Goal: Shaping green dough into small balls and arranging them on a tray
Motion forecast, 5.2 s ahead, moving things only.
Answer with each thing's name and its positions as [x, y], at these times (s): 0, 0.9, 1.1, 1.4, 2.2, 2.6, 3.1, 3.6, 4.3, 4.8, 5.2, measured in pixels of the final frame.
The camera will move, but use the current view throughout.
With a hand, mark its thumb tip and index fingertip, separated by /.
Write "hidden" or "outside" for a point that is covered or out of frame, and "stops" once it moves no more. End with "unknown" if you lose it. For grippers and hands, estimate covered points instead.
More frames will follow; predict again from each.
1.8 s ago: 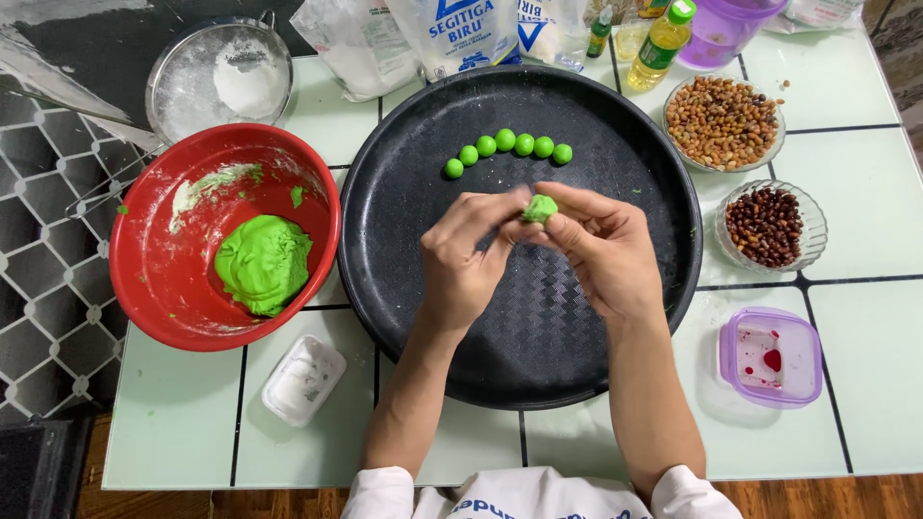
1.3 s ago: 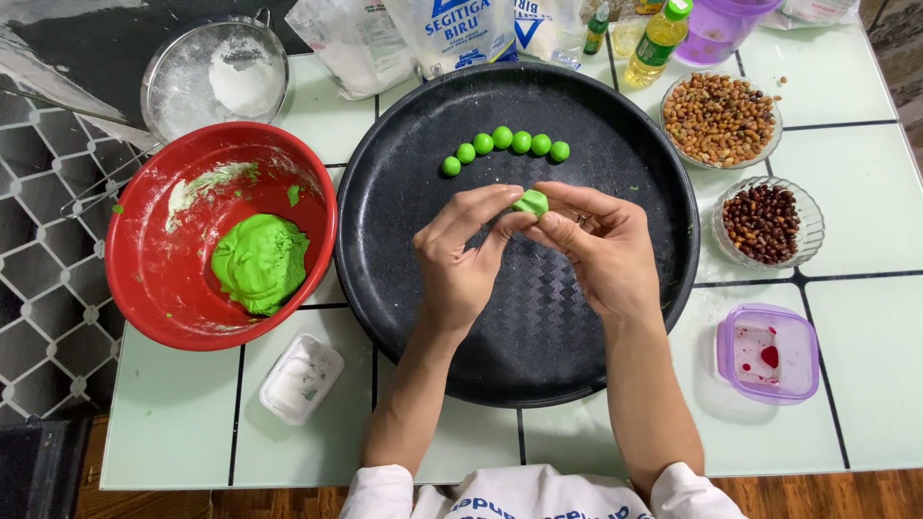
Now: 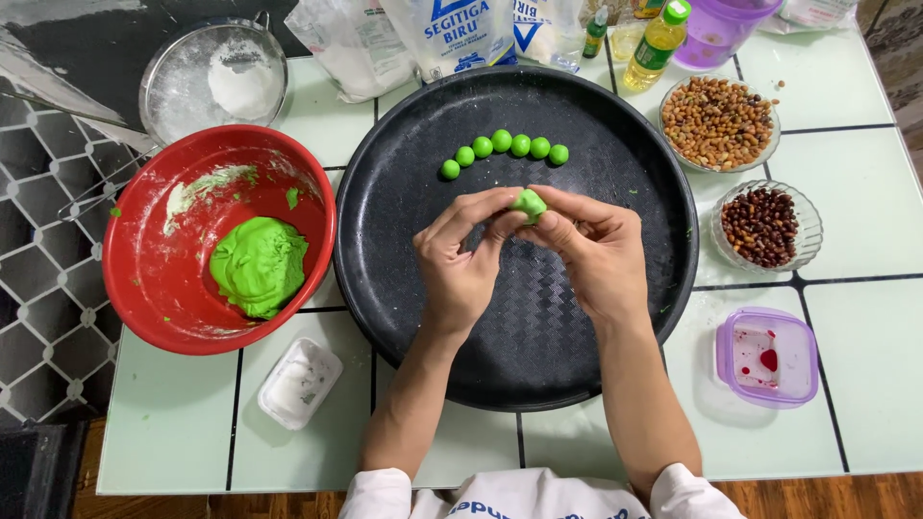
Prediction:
small green dough ball: [529, 205] [528, 205] [530, 208] [526, 202] [528, 202] [529, 203] [527, 204] [521, 201] [517, 191] [487, 204] [511, 220]
left hand: [522, 213]/[515, 188] [520, 211]/[521, 188] [522, 209]/[517, 189] [522, 210]/[513, 190] [523, 213]/[520, 190] [522, 209]/[515, 189] [522, 212]/[512, 189] [515, 206]/[510, 183] [509, 203]/[501, 169] [472, 188]/[478, 150] [528, 245]/[534, 187]
right hand: [538, 212]/[538, 185] [537, 216]/[538, 182] [535, 217]/[540, 182] [530, 219]/[540, 185] [535, 210]/[537, 183] [537, 212]/[547, 183] [530, 220]/[543, 183] [534, 211]/[540, 185] [530, 214]/[534, 183] [532, 234]/[522, 196] [562, 206]/[574, 143]

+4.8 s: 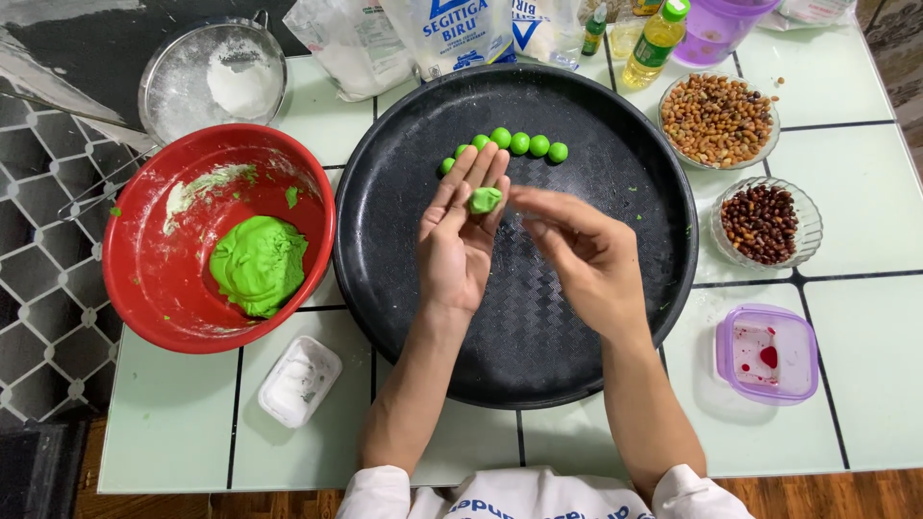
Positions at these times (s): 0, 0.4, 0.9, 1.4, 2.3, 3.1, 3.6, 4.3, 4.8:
small green dough ball: [485, 200] [508, 216] [543, 238] [545, 231] [549, 218] [559, 215] [555, 204] [585, 201] [407, 245]
left hand: [470, 185]/[476, 147] [525, 241]/[532, 184] [526, 236]/[559, 172] [591, 332]/[579, 195] [592, 337]/[545, 183] [599, 337]/[566, 192] [605, 357]/[574, 198] [536, 326]/[564, 174] [306, 190]/[381, 119]
right hand: [529, 229]/[518, 191] [559, 201]/[570, 139] [547, 209]/[576, 133] [589, 195]/[579, 143] [627, 180]/[548, 154] [597, 189]/[515, 164] [609, 185]/[530, 153] [621, 199]/[592, 130] [444, 340]/[418, 273]

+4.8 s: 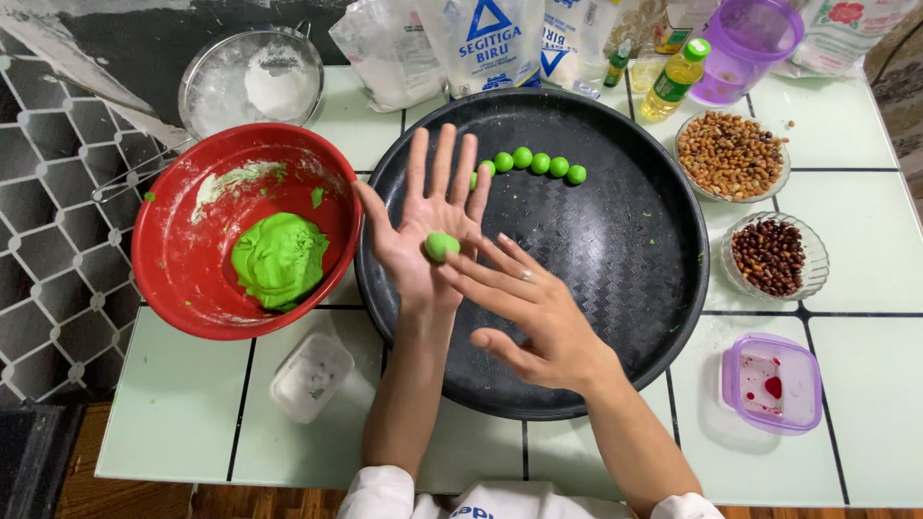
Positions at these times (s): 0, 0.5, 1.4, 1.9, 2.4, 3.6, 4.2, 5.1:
small green dough ball: [441, 247] [457, 251] [483, 259] hidden hidden [508, 249] stops
left hand: [351, 188]/[423, 129] [462, 189]/[533, 158] [421, 186]/[498, 142] [437, 188]/[508, 147] [454, 189]/[520, 153] [436, 186]/[508, 146] stops
right hand: [473, 338]/[451, 274] [477, 311]/[485, 217] [460, 351]/[478, 243] [458, 346]/[486, 239] [470, 340]/[493, 233] [488, 312]/[519, 222] [476, 336]/[506, 240] [480, 321]/[513, 230]

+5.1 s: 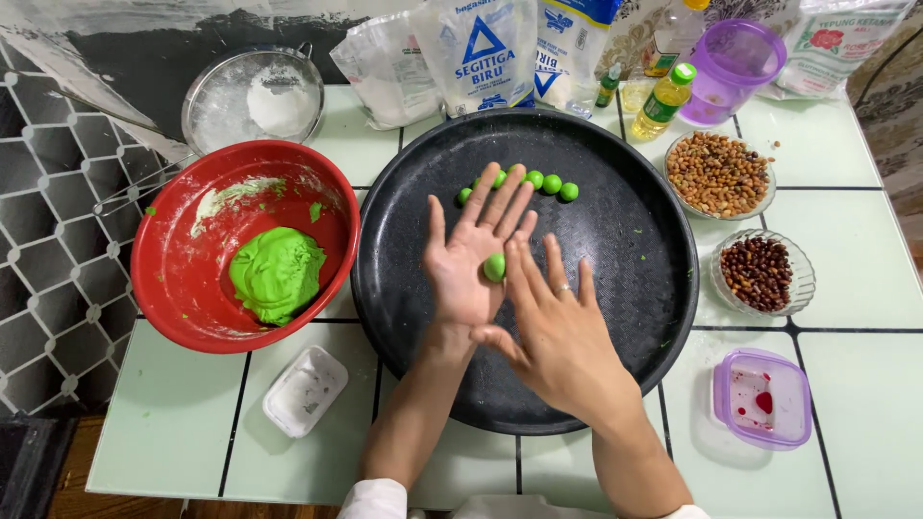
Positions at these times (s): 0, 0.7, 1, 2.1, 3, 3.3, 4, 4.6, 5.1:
small green dough ball: [495, 267] [490, 267] [488, 267] [577, 282] [573, 253] [556, 256] [518, 264] [543, 261] [563, 258]
left hand: [433, 200]/[500, 165] [442, 201]/[507, 169] [429, 199]/[491, 165] [599, 369]/[583, 240] [582, 304]/[566, 219] [523, 227]/[529, 195] [503, 227]/[527, 180] [544, 243]/[545, 209] [591, 321]/[580, 222]
right hand: [473, 336]/[506, 247] [454, 344]/[470, 249] [478, 332]/[495, 242] [627, 216]/[603, 180] [616, 199]/[614, 160] [586, 212]/[590, 167] [539, 237]/[553, 192] [542, 247]/[539, 195] [597, 233]/[569, 198]

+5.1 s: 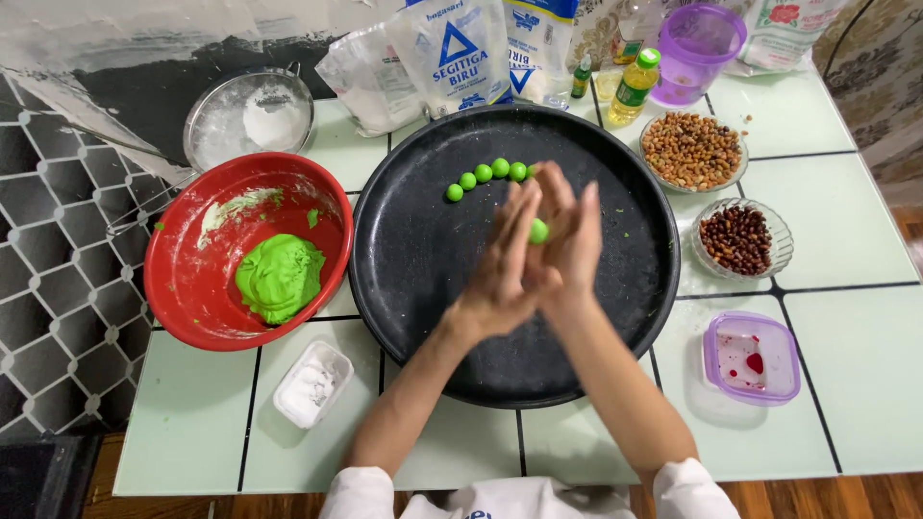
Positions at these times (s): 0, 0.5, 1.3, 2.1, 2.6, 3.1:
small green dough ball: [537, 231] [558, 241] [570, 234] [459, 253] hidden hidden
left hand: [562, 281]/[546, 194] [576, 387]/[582, 253] [575, 386]/[563, 240] [386, 200]/[444, 161] [396, 213]/[471, 167] [404, 222]/[453, 163]
right hand: [567, 206]/[542, 178] [601, 189]/[546, 166] [617, 184]/[553, 156] [557, 227]/[537, 163] [446, 237]/[465, 165] [438, 262]/[459, 183]

